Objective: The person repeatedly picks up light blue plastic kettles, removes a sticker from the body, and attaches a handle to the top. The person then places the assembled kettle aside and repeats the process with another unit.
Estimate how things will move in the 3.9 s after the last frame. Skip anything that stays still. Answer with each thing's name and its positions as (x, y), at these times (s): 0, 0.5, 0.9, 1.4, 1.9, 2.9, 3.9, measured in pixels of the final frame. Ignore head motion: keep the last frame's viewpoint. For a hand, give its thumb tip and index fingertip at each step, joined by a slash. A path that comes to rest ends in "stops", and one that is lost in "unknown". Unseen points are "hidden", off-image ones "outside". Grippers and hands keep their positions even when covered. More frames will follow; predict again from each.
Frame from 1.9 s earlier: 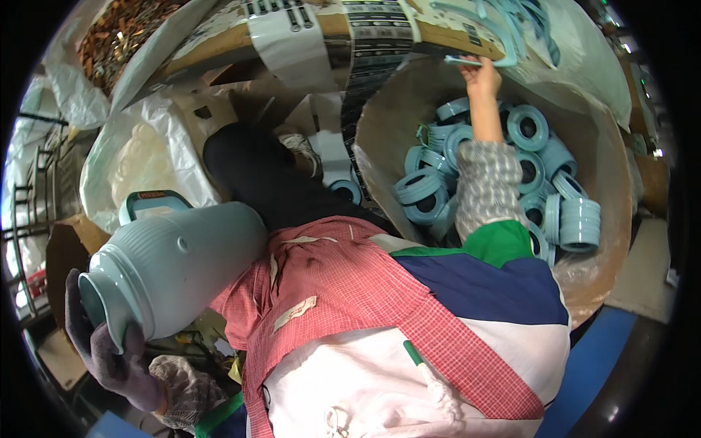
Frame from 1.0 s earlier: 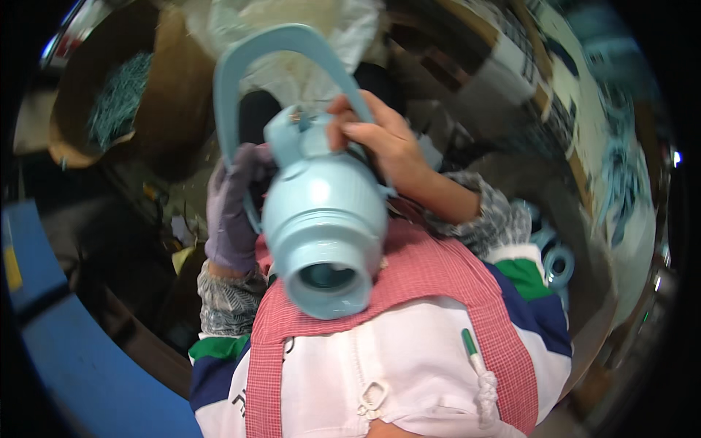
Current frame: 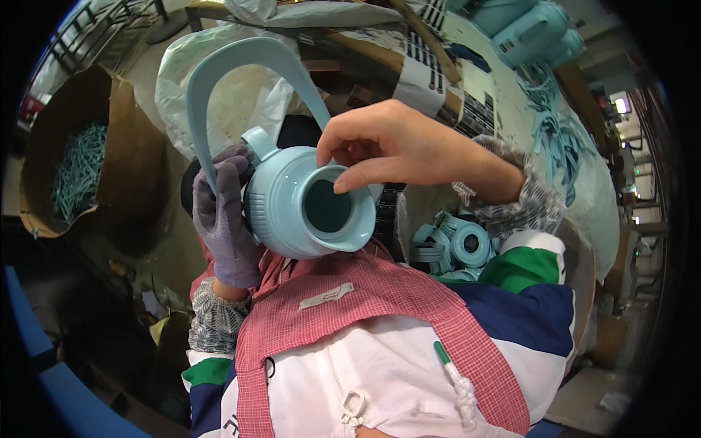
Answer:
light blue plastic kettle: (307, 199) (249, 213) (532, 63) (538, 53) (523, 23) stops
light blue arched handle: (246, 51) (161, 75) (445, 92) hidden hidden hidden hidden
light blue plastic kettle: hidden hidden hidden hidden hidden (296, 418) (164, 196)
left hand: (224, 172)/(239, 162) (211, 212)/(211, 179) (266, 87)/(290, 80) (245, 147)/(256, 135) (160, 222)/(158, 207) (289, 400)/(289, 412) (113, 222)/(91, 196)
right hand: (339, 188)/(324, 161) (358, 131)/(345, 93) (523, 55)/(527, 41) (545, 54)/(557, 52) (481, 100)/(479, 93) (345, 14)/(337, 5) (304, 164)/(297, 126)

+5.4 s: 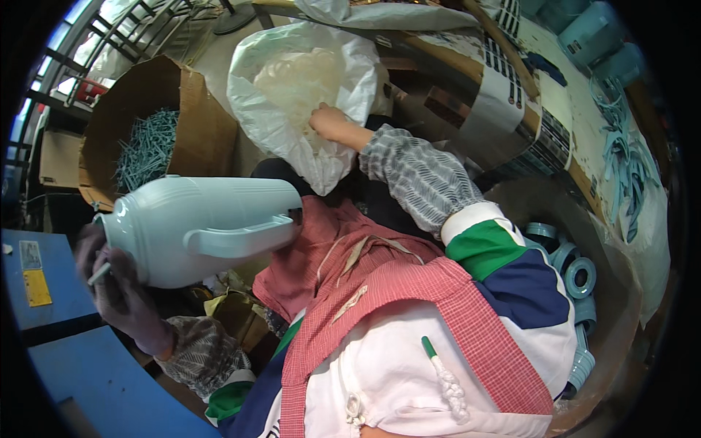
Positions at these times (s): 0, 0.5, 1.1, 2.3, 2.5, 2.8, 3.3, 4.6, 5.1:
light blue plastic kettle: (197, 228) (148, 198) (376, 96) (312, 159) (310, 177) stops
black barcode label: (295, 217) (226, 195) hidden hidden hidden hidden hidden (359, 237) (357, 236)
translucent white ring: hidden (334, 99) (436, 55) hidden hidden hidden hidden hidden hidden
narrow black sticker: hidden hidden hidden (508, 90) (505, 86) (451, 100) (302, 157) hidden hidden
left hand: (113, 249)/(108, 234) (82, 178)/(56, 171) (403, 104)/(363, 33) (201, 68)/(207, 51) (245, 85)/(243, 86) (249, 98)/(247, 93) (274, 152)/(262, 121) (229, 95)/(237, 99) (247, 86)/(249, 82)
right hand: (314, 126)/(314, 120) (340, 101)/(343, 109) (440, 65)/(416, 34) (509, 87)/(509, 80) (506, 84)/(506, 78) (514, 85)/(517, 82) (317, 146)/(318, 148) (544, 118)/(549, 108) (536, 101)/(536, 95)

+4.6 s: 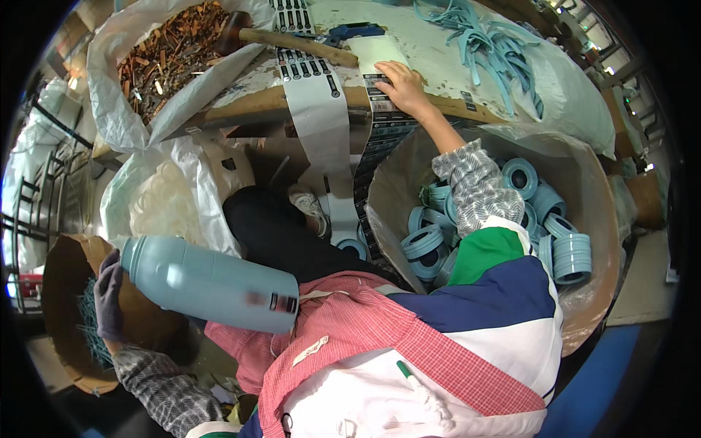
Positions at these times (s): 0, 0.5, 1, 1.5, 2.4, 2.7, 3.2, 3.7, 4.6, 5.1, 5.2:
light blue plastic kettle: (208, 285) (210, 282) (196, 277) (189, 306) (252, 331) (261, 327) (270, 321) (234, 290) (224, 325) (224, 325) (231, 325)
black barcode label: (283, 303) (279, 306) (244, 298) (223, 261) hidden hidden hidden (290, 252) (286, 290) (286, 290) (298, 295)
small copper trim strip: hidden hidden hidden (188, 87) (193, 305) (208, 301) hidden hidden hidden hidden hidden
small copper trim strip: hidden hidden hidden hidden hidden hidden hidden hidden (171, 285) (213, 315) (228, 330)
left hand: (114, 263)/(123, 260) (121, 246)/(121, 240) (178, 294)/(180, 265) (168, 301)/(157, 282) (198, 307)/(193, 285) (221, 314)/(216, 295) (212, 299)/(217, 299) (228, 334)/(208, 311) (179, 290)/(169, 279) (232, 340)/(193, 326) (253, 353)/(210, 341)
right hand: (375, 81)/(375, 66) (356, 72)/(354, 66) (210, 58)/(216, 51) (196, 79)/(196, 75) (205, 304)/(192, 304) (219, 294)/(211, 292) (221, 291)/(216, 291) (220, 60)/(220, 56) (181, 277)/(178, 274) (226, 314)/(214, 308) (244, 328)/(235, 322)

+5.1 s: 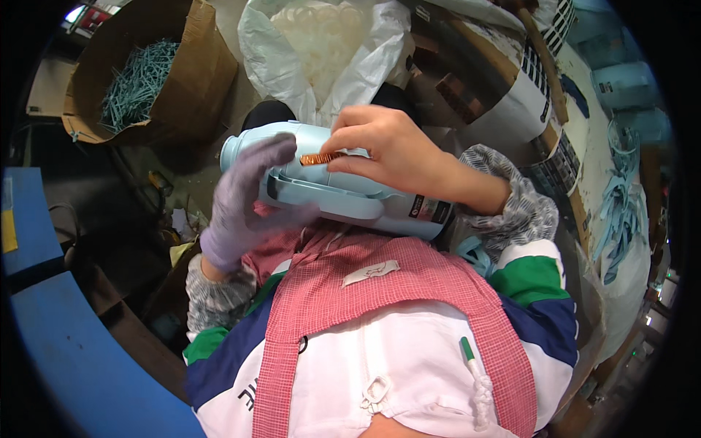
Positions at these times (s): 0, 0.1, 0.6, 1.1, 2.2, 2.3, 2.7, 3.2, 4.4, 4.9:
light blue plastic kettle: (334, 181) (332, 186) (322, 191) (328, 190) (340, 181) (344, 186) (335, 199) (332, 197) (468, 90) (456, 96)
black barcode label: (429, 209) (424, 220) (416, 229) (420, 227) hidden hidden hidden hidden (622, 91) hidden
small copper trim strip: (319, 159) (313, 186) (298, 221) (302, 221) (316, 198) (326, 217) (315, 238) (314, 239) (492, 42) (476, 42)
wooden-handled mallet: (544, 60) hidden hidden hidden hidden hidden hidden hidden (529, 22) (520, 48)
left hand: (308, 198)/(293, 149) (307, 226)/(288, 180) (300, 242)/(275, 206) (302, 240)/(281, 202) (309, 230)/(305, 194) (314, 242)/(312, 209) (318, 257)/(302, 228) (314, 257)/(295, 223) outside outside/(379, 1)
right hand: (334, 170)/(327, 154) (335, 199)/(326, 185) (317, 235)/(314, 224) (321, 235)/(320, 224) (335, 233)/(329, 202) (337, 236)/(335, 214) (335, 244)/(332, 234) (333, 243)/(334, 237) (523, 26)/(525, 21) (524, 60)/(533, 62)

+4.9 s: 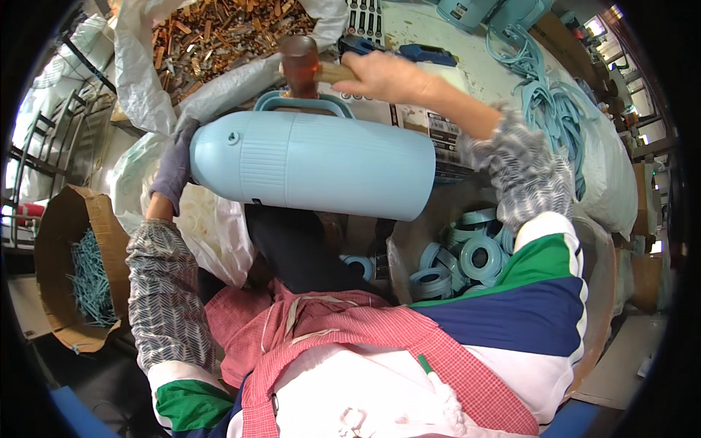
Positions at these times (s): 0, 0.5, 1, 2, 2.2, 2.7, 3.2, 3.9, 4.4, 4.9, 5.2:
light blue plastic kettle: (312, 164) (299, 154) (276, 177) (198, 337) (217, 352) (224, 307) (283, 365) (220, 416) (230, 394) (432, 46) (512, 48)
small copper trim strip: (300, 95) (279, 85) (245, 116) hidden hidden hidden (221, 308) hidden hidden hidden hidden
wooden-handled mallet: (332, 73) (342, 50) stops
light blue arched handle: hidden hidden hidden hidden hidden hidden (226, 133) (163, 278) (122, 336) (369, 26) hidden
left hand: (193, 124)/(202, 127) (175, 122)/(187, 130) (160, 172)/(169, 165) (119, 372)/(104, 343) (130, 408)/(117, 380) (152, 339)/(138, 333) (307, 383)/(296, 400) (214, 354)/(219, 340) (185, 365)/(191, 348) (166, 315)/(165, 301) (175, 290)/(177, 275)
right hand: (333, 93)/(350, 79) (451, 55)/(446, 52) (465, 262)/(466, 243) (248, 247)/(244, 247) (235, 262)/(240, 261) (539, 147)/(543, 151) (296, 227)/(283, 221) (254, 302)/(234, 295) (227, 327)/(203, 305) (514, 39)/(513, 32) (535, 41)/(552, 55)

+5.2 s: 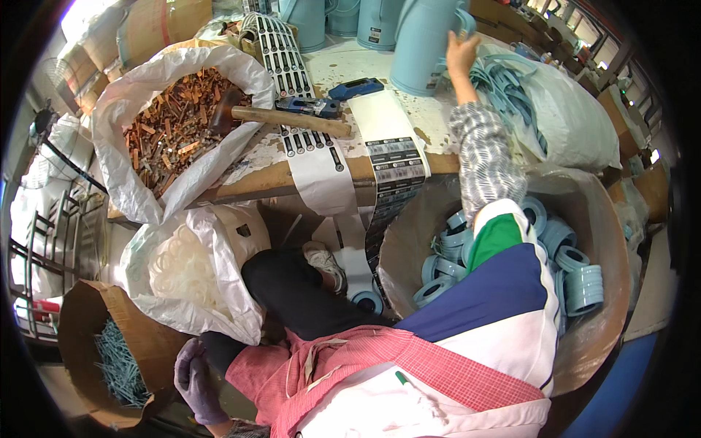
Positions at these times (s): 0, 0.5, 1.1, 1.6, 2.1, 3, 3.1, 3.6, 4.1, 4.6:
light blue plastic kettle: (422, 46) (324, 61) stops
light blue plastic kettle: hidden hidden outside outside outside (231, 371) (240, 373) (247, 347) (201, 402) outside
black barcode label: hidden (364, 146) hidden hidden (234, 293) (299, 339) (300, 358) (299, 362) (288, 391) hidden
left hand: (196, 360)/(195, 348) (206, 340)/(206, 330) outside outside (275, 427)/(273, 434) (205, 337)/(179, 322) (214, 328)/(190, 314) (171, 297)/(166, 293) (133, 428)/(120, 409) outside
right hand: (442, 27)/(464, 31) (370, 145)/(362, 135) (373, 134)/(372, 125) (257, 248)/(249, 251) (233, 292)/(205, 268) (288, 332)/(265, 311) (291, 351)/(264, 329) (288, 358)/(267, 337) (244, 312)/(239, 304) (198, 265)/(191, 260)

